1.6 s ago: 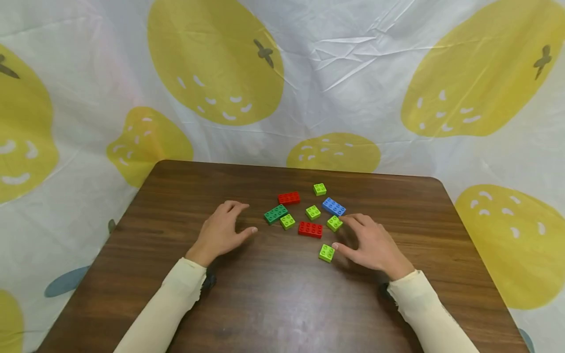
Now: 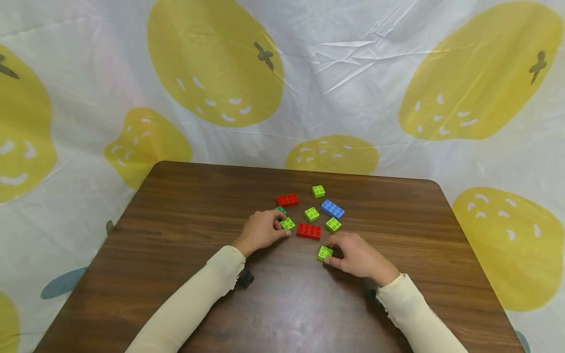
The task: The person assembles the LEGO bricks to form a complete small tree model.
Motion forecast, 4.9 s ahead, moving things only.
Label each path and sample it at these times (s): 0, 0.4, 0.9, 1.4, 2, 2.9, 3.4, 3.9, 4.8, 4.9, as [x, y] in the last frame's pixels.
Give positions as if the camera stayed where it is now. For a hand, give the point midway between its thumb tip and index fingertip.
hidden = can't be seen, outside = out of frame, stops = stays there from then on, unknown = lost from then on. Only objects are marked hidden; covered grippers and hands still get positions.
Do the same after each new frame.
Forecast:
lime green square brick: [288, 224] [288, 228] [291, 241] [300, 256] [300, 261] stops
lime green square brick: [325, 254] [325, 252] [318, 248] [311, 248] [303, 254] stops
left hand: [291, 224] [289, 228] [292, 240] [301, 253] [300, 254] [301, 253] stops
right hand: [324, 250] [324, 249] [318, 245] [311, 245] [304, 251] [302, 252] [302, 253] [310, 244] [333, 219] [333, 220]

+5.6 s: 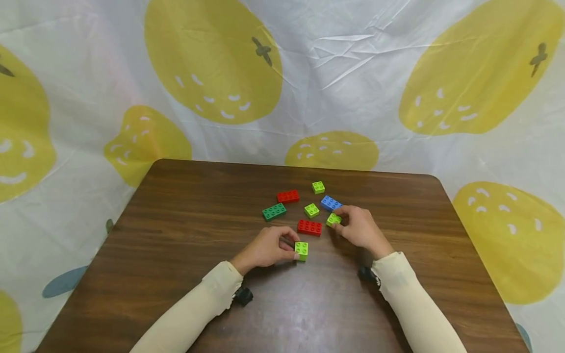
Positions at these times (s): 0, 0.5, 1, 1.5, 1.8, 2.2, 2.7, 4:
lime green square brick: [334, 220] [326, 224] [312, 235] [305, 244] stops
right hand: [333, 217] [324, 221] [311, 232] [303, 240] [303, 241] [301, 242] [302, 242] [313, 222]

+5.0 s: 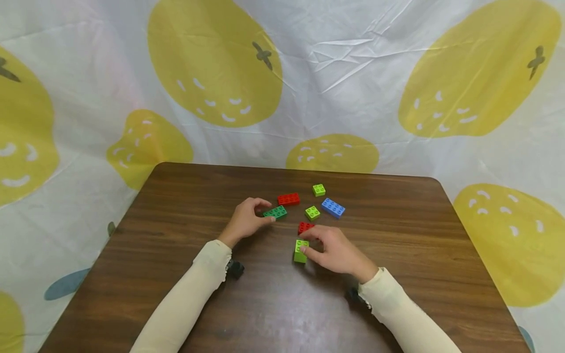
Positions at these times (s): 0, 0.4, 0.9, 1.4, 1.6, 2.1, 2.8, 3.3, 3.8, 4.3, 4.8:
dark green long brick: [275, 213] [275, 213] [274, 214] [276, 215] [278, 217] [285, 232] [289, 244] stops
left hand: [277, 210] [278, 212] [276, 213] [278, 215] [279, 217] [286, 231] [291, 242] [296, 240] stops

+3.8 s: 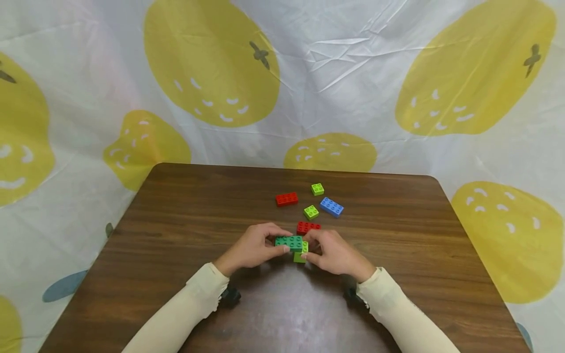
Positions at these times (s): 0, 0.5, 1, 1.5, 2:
right hand: [304, 248] [305, 248] [303, 247] [305, 238] [307, 226]

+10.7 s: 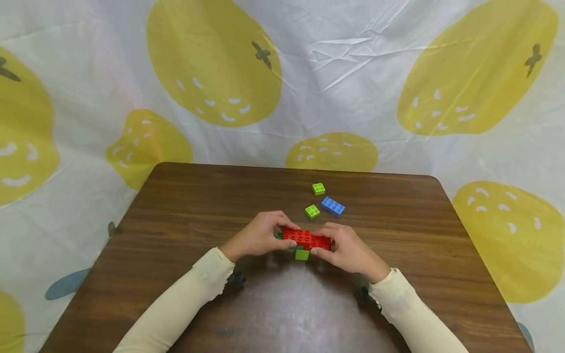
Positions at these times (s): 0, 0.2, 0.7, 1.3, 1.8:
right hand: [312, 241] [311, 241] [311, 242] [313, 232] [314, 214]

